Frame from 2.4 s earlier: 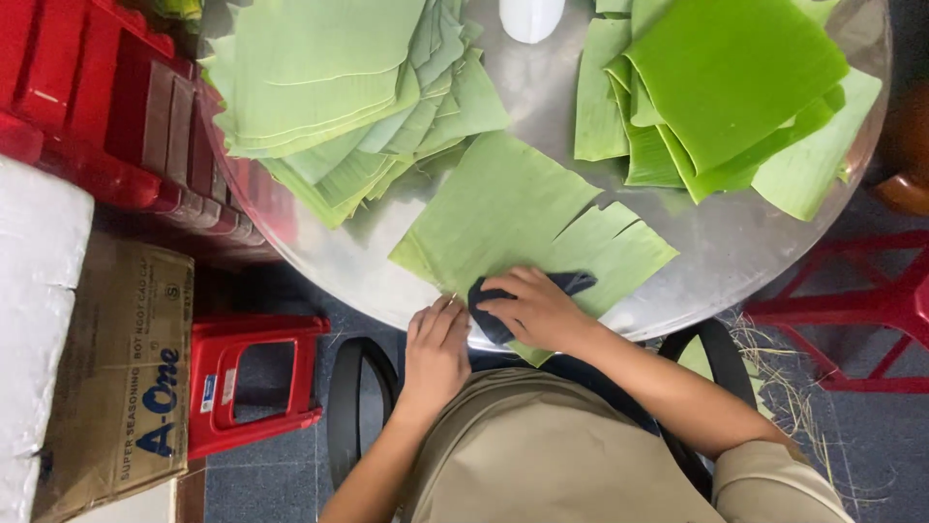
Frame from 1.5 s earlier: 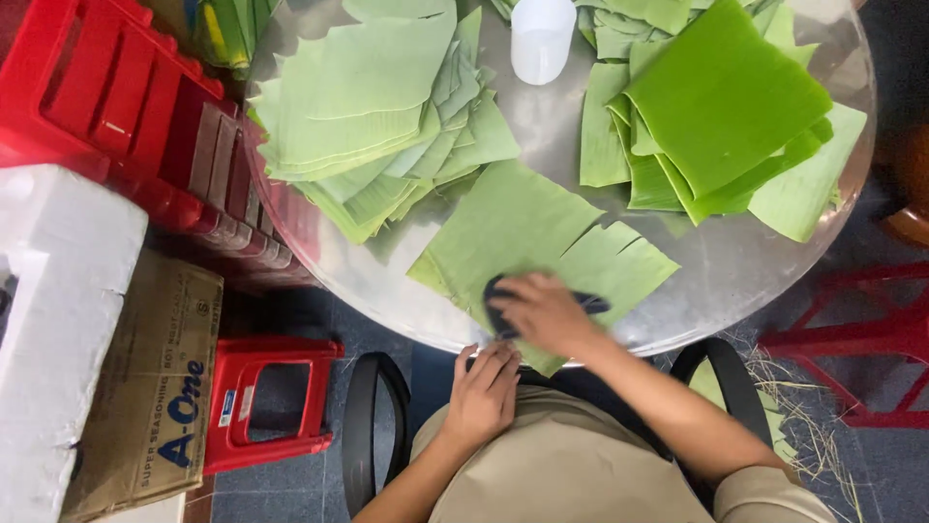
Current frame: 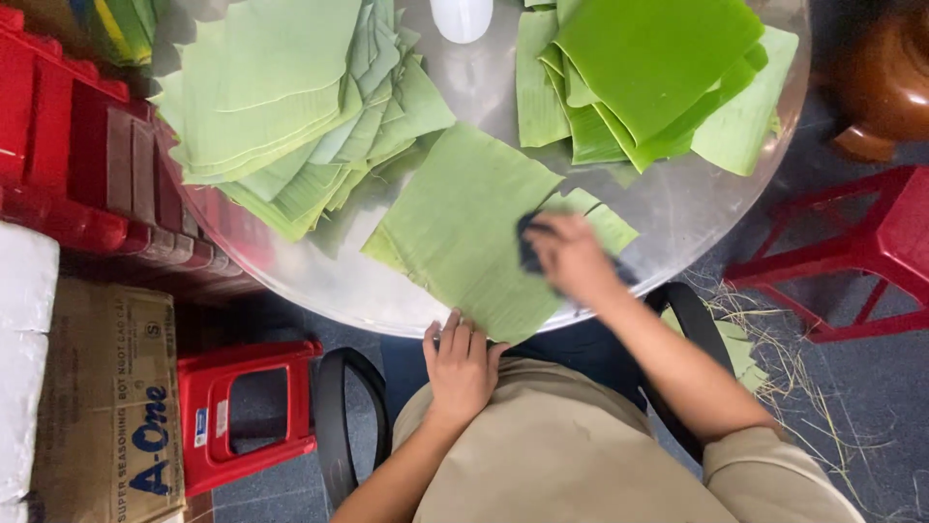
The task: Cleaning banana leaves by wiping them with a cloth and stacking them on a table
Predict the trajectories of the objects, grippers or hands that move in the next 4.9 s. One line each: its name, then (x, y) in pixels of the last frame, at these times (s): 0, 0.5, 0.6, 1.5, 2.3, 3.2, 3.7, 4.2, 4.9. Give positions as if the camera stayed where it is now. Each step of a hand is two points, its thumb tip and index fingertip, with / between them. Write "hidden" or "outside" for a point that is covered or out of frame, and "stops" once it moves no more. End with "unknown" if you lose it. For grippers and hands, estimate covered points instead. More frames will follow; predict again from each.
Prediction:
dark blue cloth: (552, 250) (628, 208) (669, 202) (590, 227) (495, 143) (488, 243) (560, 208) (494, 255) (622, 257)
left hand: (509, 340)/(481, 334) (500, 347)/(507, 330) (508, 341)/(508, 341) (392, 249)/(368, 233) (379, 263)/(384, 264) (414, 284)/(383, 255) (422, 279)/(395, 262) (464, 344)/(470, 317) (461, 315)/(477, 317)
right hand: (535, 246)/(526, 237) (633, 195)/(624, 190) (684, 190)/(677, 186) (596, 201)/(595, 196) (461, 140)/(453, 134) (472, 247)/(460, 241) (550, 211)/(539, 193) (482, 267)/(459, 257) (622, 258)/(612, 246)

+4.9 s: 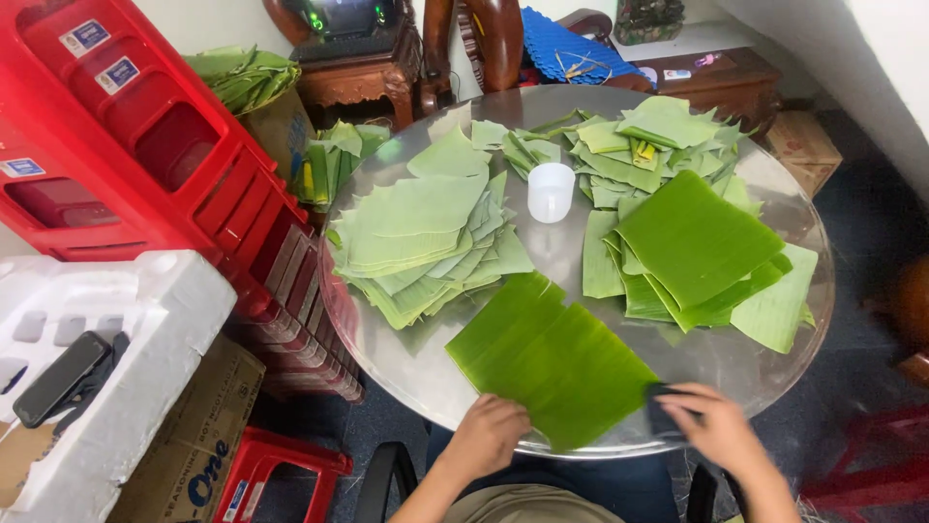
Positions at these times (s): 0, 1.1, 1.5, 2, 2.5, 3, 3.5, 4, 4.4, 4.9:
dark blue cloth: (668, 408) (754, 437) (752, 436) (714, 412) (697, 411) (697, 412) (701, 406) (547, 391) (519, 371) (516, 349)
large split banana leaf: (555, 359) (724, 173) (694, 237) stops
smaller banana leaf: (418, 206) (418, 206) (418, 206) (414, 202) (424, 205) (460, 199) (579, 377) (574, 371) (558, 360) (563, 367)
left hand: (515, 421)/(529, 426) (601, 176)/(594, 178) (594, 215)/(573, 200) (448, 237)/(445, 243) (448, 239)/(453, 236) (482, 230)/(487, 233) (565, 455)/(559, 421) (521, 417)/(513, 396) (518, 418)/(490, 344) (495, 389)/(474, 340)
right hand: (668, 409)/(658, 397) (765, 422)/(758, 410) (766, 423)/(761, 411) (727, 402)/(723, 392) (713, 397)/(708, 388) (713, 399)/(709, 390) (712, 388)/(708, 380) (527, 391)/(521, 388) (515, 365)/(506, 362) (496, 364)/(478, 355)

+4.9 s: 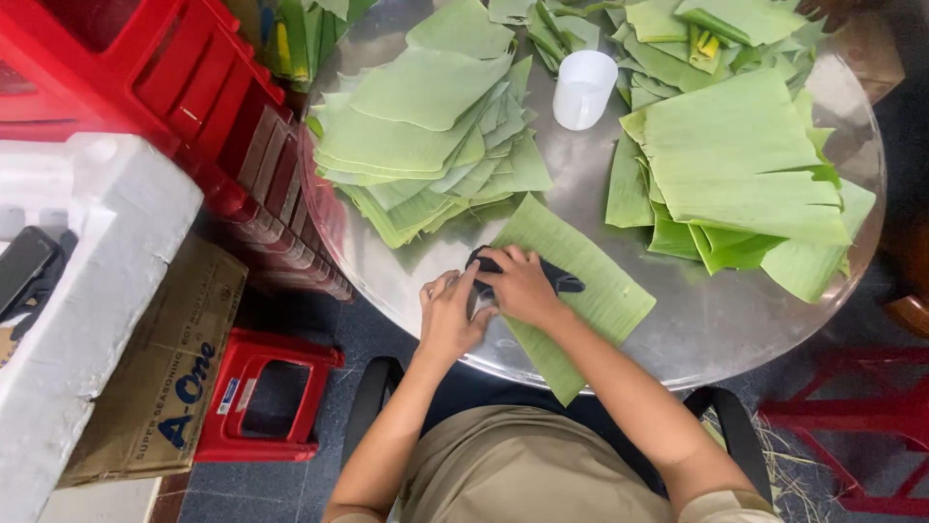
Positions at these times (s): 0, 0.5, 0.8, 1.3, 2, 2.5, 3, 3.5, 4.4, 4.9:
dark blue cloth: (520, 272) (521, 273) (523, 273) (524, 269) (543, 293) (572, 375) (513, 245) (520, 210) (535, 240) (530, 249)
smaller banana leaf: (570, 298) (572, 298) (573, 297) (571, 299) (561, 280) (562, 276) (564, 280) (557, 279) (557, 299) (558, 299)
left hand: (493, 313)/(475, 261) (492, 308)/(480, 262) (491, 308)/(484, 268) (483, 301)/(482, 262) (497, 283)/(489, 258) (513, 303)/(481, 237) (514, 306)/(468, 230) (513, 307)/(471, 231) (509, 321)/(469, 242) (509, 323)/(469, 243)
right hand: (496, 286)/(478, 275) (493, 296)/(480, 274) (499, 282)/(488, 280) (499, 277)/(487, 269) (525, 307)/(507, 302) (555, 386)/(535, 387) (494, 261)/(482, 248) (517, 221)/(503, 205) (521, 239)/(511, 229) (521, 257)/(507, 241)

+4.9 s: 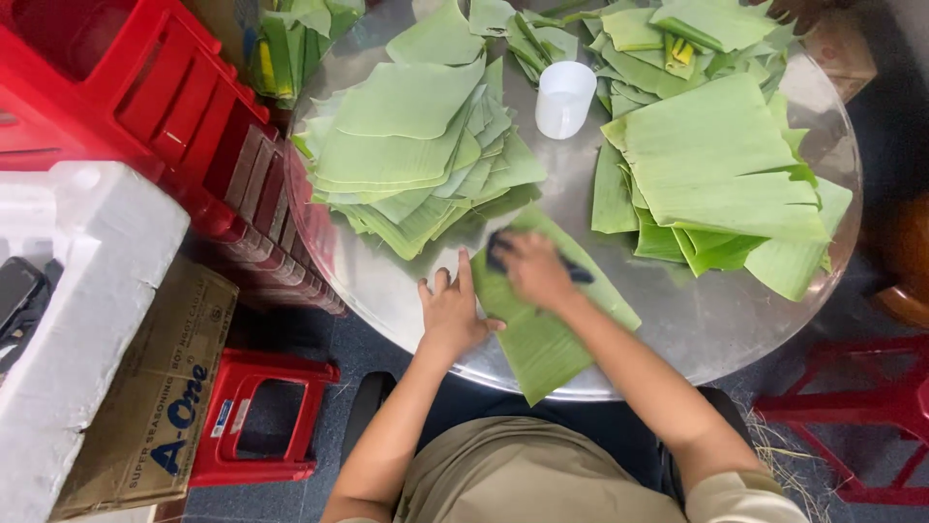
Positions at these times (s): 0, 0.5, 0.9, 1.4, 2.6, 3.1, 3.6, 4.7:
dark blue cloth: (523, 256) (533, 247) (522, 309) (529, 308) (577, 274) (563, 280) (539, 315) (546, 426)
left hand: (504, 330)/(461, 252) (503, 331)/(462, 251) (498, 339)/(464, 250) (500, 336)/(475, 268) (501, 337)/(487, 275) (499, 338)/(487, 274) (498, 338)/(486, 274) (498, 351)/(485, 275)
right hand: (514, 264)/(499, 249) (519, 263)/(505, 247) (508, 321)/(489, 313) (507, 311)/(491, 300) (565, 284)/(553, 264) (553, 290)/(545, 267) (535, 330)/(526, 303) (541, 447)/(535, 443)

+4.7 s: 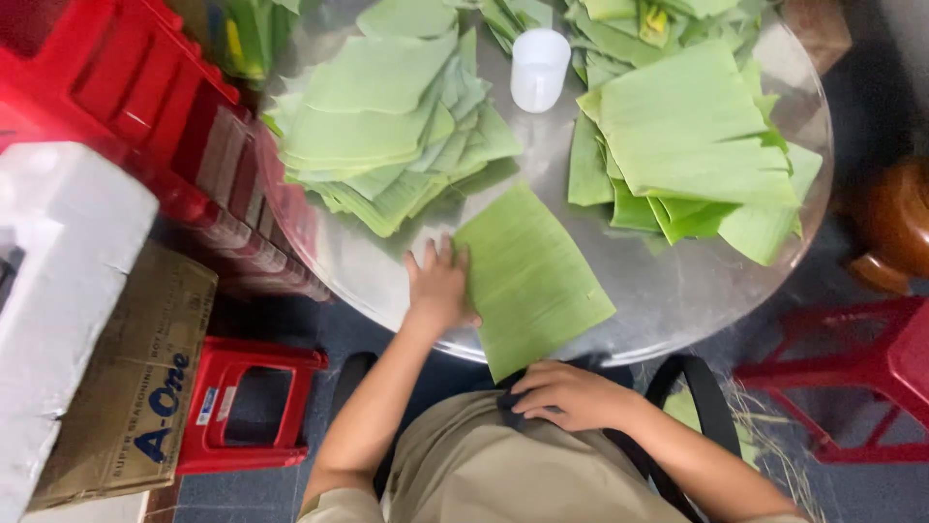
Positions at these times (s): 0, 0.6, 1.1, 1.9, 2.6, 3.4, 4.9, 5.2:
dark blue cloth: (525, 392) (509, 264) (509, 277) (534, 198) (534, 229) (726, 277) (541, 274) (554, 255)
smaller banana leaf: (530, 279) (539, 252) (538, 254) (524, 258) (527, 258) (622, 297) (561, 277) (565, 275)
left hand: (479, 324)/(463, 250) (500, 370)/(507, 367) (486, 355)/(499, 349) (492, 352)/(499, 354) (502, 353)/(498, 359) (518, 314)/(519, 319) (472, 258)/(454, 254) (480, 254)/(465, 259)
right hand: (521, 412)/(515, 409) (497, 276)/(486, 263) (494, 291)/(489, 278) (524, 199)/(520, 186) (519, 233)/(517, 229) (722, 237)/(724, 227) (523, 282)/(518, 270) (537, 257)/(533, 248)

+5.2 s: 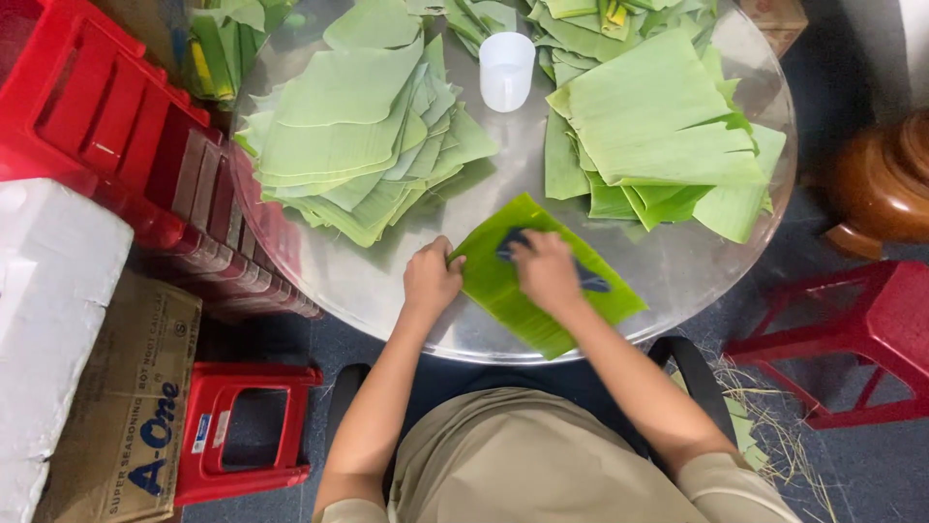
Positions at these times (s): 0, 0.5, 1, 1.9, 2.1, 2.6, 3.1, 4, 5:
dark blue cloth: (534, 254) (502, 267) (523, 249) (626, 276) (631, 295) (621, 316) (627, 318) (684, 309) (615, 313)
smaller banana leaf: (546, 273) (541, 273) (505, 260) (553, 227) (575, 178) (659, 76) (659, 107) stops
left hand: (462, 259)/(448, 265) (452, 239)/(445, 245) (427, 245)/(416, 241) (459, 203)/(469, 210) (519, 92)/(525, 89) (554, 87)/(550, 81) (613, 260)/(614, 217) (643, 323)/(630, 273) (599, 312)/(613, 311)
right hand: (518, 258)/(514, 249) (490, 271)/(482, 261) (508, 254)/(505, 244) (630, 280)/(622, 264) (638, 296)/(630, 281) (620, 320)/(609, 307) (646, 305)/(643, 297) (675, 308)/(683, 283) (610, 331)/(625, 300)

